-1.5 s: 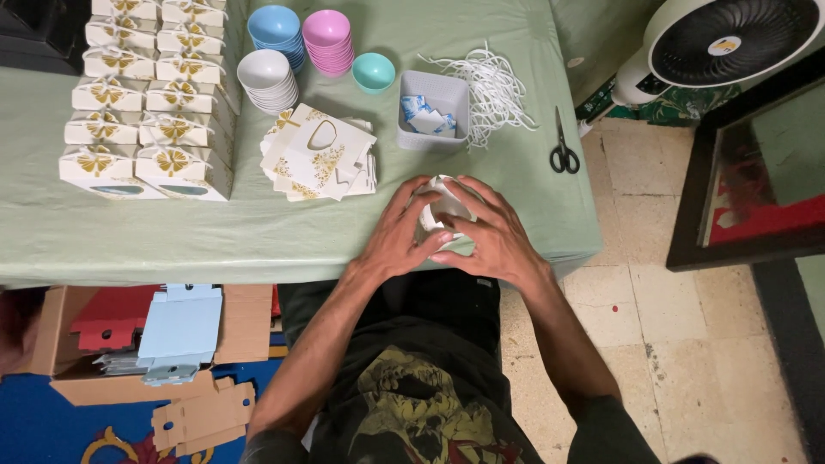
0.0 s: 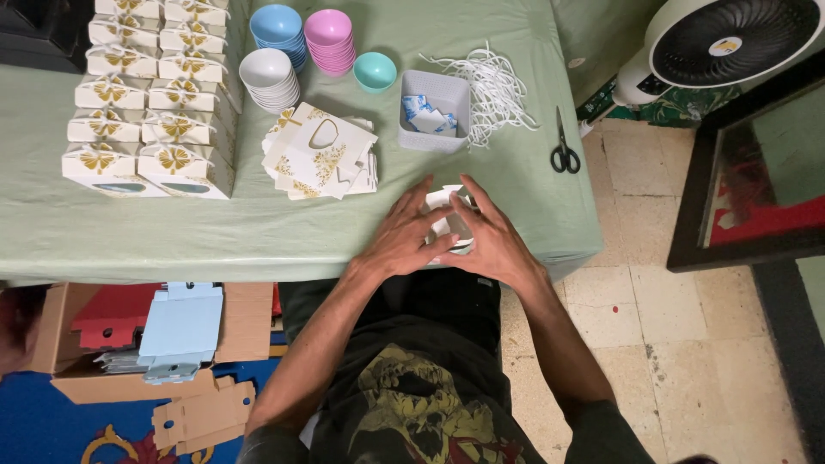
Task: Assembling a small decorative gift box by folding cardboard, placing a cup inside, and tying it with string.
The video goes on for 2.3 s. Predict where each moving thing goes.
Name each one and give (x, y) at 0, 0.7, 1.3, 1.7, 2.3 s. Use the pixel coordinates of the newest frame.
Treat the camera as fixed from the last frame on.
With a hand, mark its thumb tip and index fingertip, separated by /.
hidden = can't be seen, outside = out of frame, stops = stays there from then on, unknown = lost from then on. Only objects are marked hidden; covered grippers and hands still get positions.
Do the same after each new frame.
right hand: (439, 256)/(454, 194) (454, 196)/(439, 188) (456, 206)/(440, 203) (451, 207)/(451, 214) (457, 208)/(450, 209)

